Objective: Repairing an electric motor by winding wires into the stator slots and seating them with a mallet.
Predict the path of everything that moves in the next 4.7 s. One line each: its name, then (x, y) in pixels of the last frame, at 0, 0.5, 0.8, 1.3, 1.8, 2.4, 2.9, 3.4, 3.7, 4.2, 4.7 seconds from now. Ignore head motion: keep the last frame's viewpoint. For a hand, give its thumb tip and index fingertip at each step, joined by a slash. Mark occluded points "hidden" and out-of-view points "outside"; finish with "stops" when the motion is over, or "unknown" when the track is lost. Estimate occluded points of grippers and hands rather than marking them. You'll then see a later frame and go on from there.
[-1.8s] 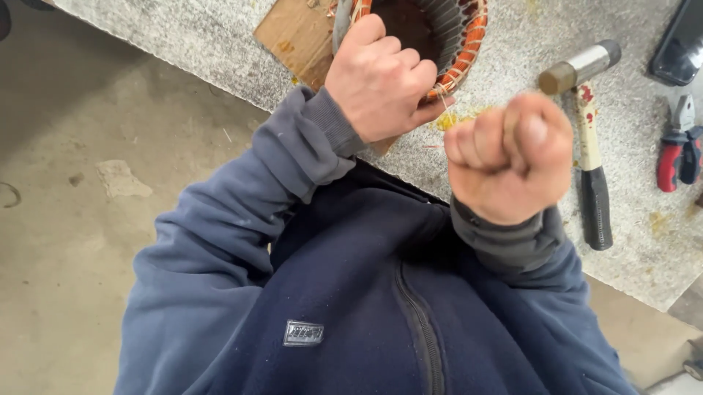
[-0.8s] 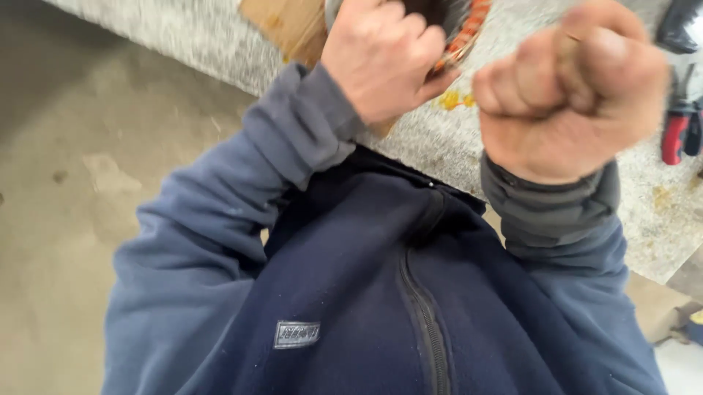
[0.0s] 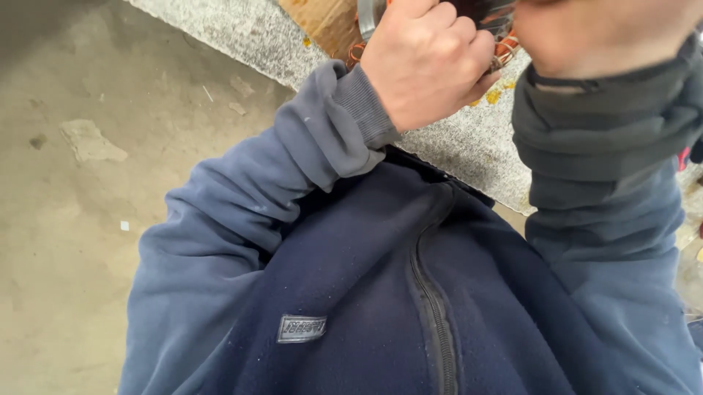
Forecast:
motor stator with copper windings: (450, 16) (478, 34) (489, 30) outside outside (479, 5) (484, 4) (493, 7) (488, 8) outside (468, 19)
white lacing cord: hidden (502, 58) (521, 78) (533, 129) hidden hidden hidden hidden hidden hidden hidden
thin copper wire needle: hidden (501, 126) (515, 130) (590, 109) hidden hidden hidden hidden hidden hidden hidden
left hand: (489, 73)/(459, 54) (493, 52)/(461, 35) (496, 69)/(466, 42) (477, 66)/(499, 49) (455, 83)/(466, 56) (449, 81)/(442, 57) (450, 90)/(473, 45) (445, 106)/(470, 45) (427, 111)/outside (445, 36)/outside (432, 11)/outside
right hand: outside/(685, 28) (700, 86)/(644, 142) (647, 161)/(621, 173) (584, 163)/(587, 149) (572, 100)/(583, 95) (492, 103)/(493, 92) (482, 112)/(489, 92) (469, 104)/(482, 84) (492, 105)/(470, 75) (496, 66)/(506, 10) (511, 33)/outside

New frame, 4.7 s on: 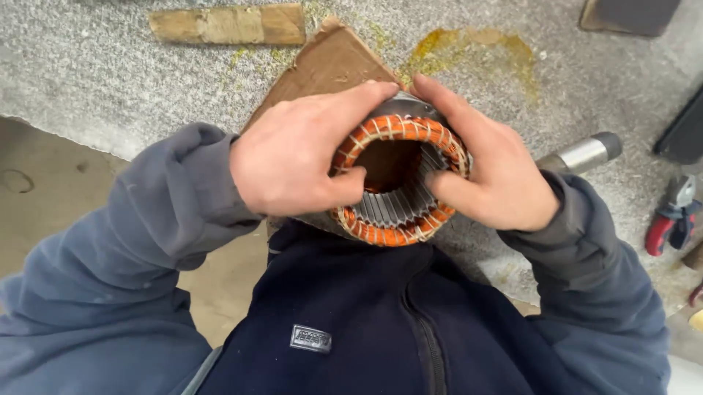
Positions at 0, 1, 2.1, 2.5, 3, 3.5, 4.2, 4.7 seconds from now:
motor stator with copper windings: (398, 170) (426, 133) (441, 173) (440, 165) (419, 159) (411, 132) (403, 121) (405, 127)
white lacing cord: hidden hidden hidden hidden hidden (457, 240) (458, 228) (459, 216)
left hand: (359, 175)/(388, 82) (379, 184)/(392, 171) (372, 191)/(383, 202) (392, 194)/(425, 84) (375, 156)/(422, 108) (428, 210)/(428, 196) (431, 189)/(410, 185) (444, 193)/(411, 191)
right hand: (441, 179)/(427, 80) (461, 203)/(447, 206) (445, 230)/(437, 239) (436, 212)/(483, 110) (425, 238)/(472, 154) (488, 290)/(484, 275) (475, 167)/(468, 193) (553, 248)/(518, 251)

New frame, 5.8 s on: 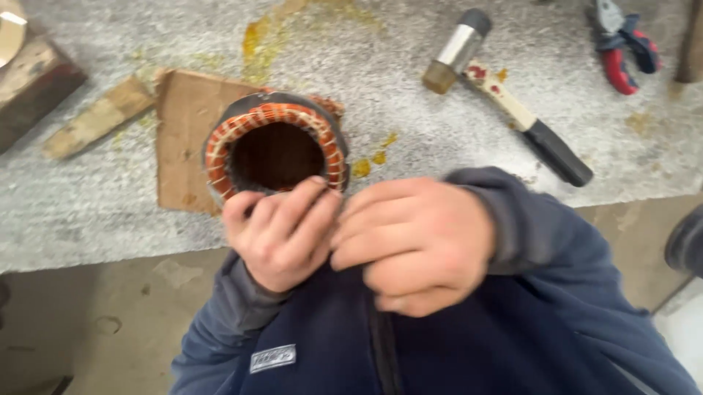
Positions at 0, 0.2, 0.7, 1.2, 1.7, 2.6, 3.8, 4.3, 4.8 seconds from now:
motor stator with copper windings: (276, 154) (255, 157) (260, 153) (260, 153) (260, 153) (260, 153) (223, 153) (240, 145) (271, 141)
white lacing cord: (372, 225) (382, 228) (419, 231) (424, 230) (430, 228) hidden hidden hidden hidden
thin copper wire needle: hidden hidden (451, 225) hidden hidden hidden (385, 153) stops
left hand: (324, 201)/(322, 187) (339, 219)/(336, 206) (381, 244)/(398, 218) (387, 239)/(399, 219) (404, 233)/(414, 220) (323, 233)/(317, 210) (197, 165)/(161, 96) (238, 143)/(217, 51) (65, 196)/(66, 189)
right hand: (375, 299)/(384, 276) (426, 243)/(421, 226) (440, 233)/(436, 223) (553, 200)/(549, 213) (416, 246)/(415, 198) (517, 186)/(520, 191) (419, 160)/(430, 132) (286, 133)/(247, 87) (470, 180)/(472, 185)

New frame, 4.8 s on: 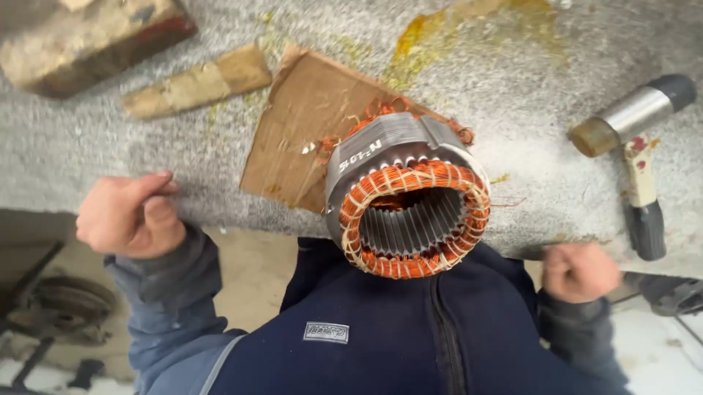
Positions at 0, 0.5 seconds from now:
left hand: (167, 194)/(162, 175) (233, 169)/(210, 182)
right hand: (557, 243)/(555, 247) (546, 261)/(557, 262)

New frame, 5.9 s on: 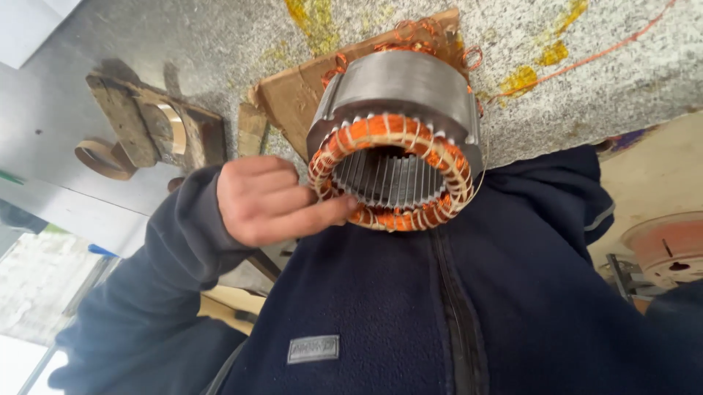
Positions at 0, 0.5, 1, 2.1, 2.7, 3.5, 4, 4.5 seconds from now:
motor stator with copper windings: (395, 143) (411, 116) (405, 120) (401, 102) (402, 100) (398, 105) (396, 106) (394, 96)
soft-faced mallet: hidden hidden hidden (659, 95) (503, 118) (459, 130) (445, 134) (516, 119)
left hand: (326, 209)/(348, 193) (370, 197)/(387, 97) (394, 189)/(347, 116) (399, 168)/(328, 91) (396, 174)/(326, 97) (392, 169)/(316, 99) (393, 172)/(314, 100) (392, 165)/(312, 83)

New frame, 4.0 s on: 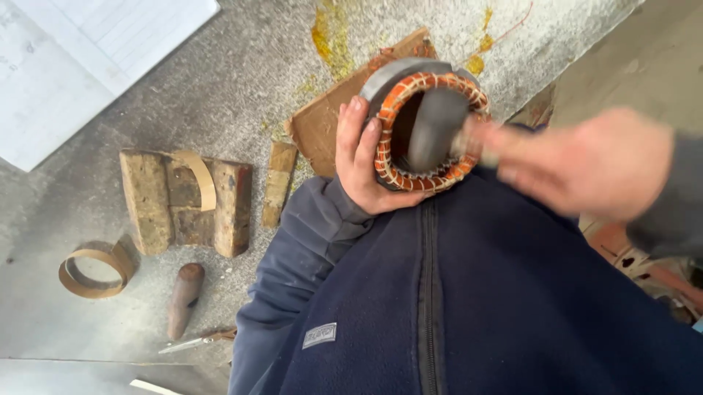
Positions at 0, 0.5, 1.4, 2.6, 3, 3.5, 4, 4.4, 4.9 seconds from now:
motor stator with copper windings: (426, 126) (424, 119) (414, 116) (368, 132) (362, 129) (358, 122) (354, 118) (359, 108) (366, 112)
soft-faced mallet: (467, 137) (514, 120) (471, 149) (426, 164) (456, 113) (430, 146) (511, 64) (417, 148) (468, 112)
brown cardboard sheet: (326, 121) (326, 121) (326, 121) (294, 102) (246, 116) stops
flat taped wooden wedge: (279, 183) (279, 183) (279, 183) (234, 237) (215, 268) stops
left hand: (429, 189)/(373, 121) (427, 183)/(371, 110) (421, 175)/(360, 103) (330, 199)/(333, 113) (330, 192)/(327, 112) (321, 177)/(320, 107) (316, 176)/(309, 111) (329, 154)/(314, 110) (316, 173)/(314, 111)
right hand: (504, 186)/(462, 136) (541, 161)/(535, 91) (490, 185)/(472, 132) (462, 197)/(443, 135) (506, 124)/(492, 95) (456, 181)/(448, 110) (480, 145)/(478, 69) (450, 183)/(443, 108) (467, 177)/(458, 112)

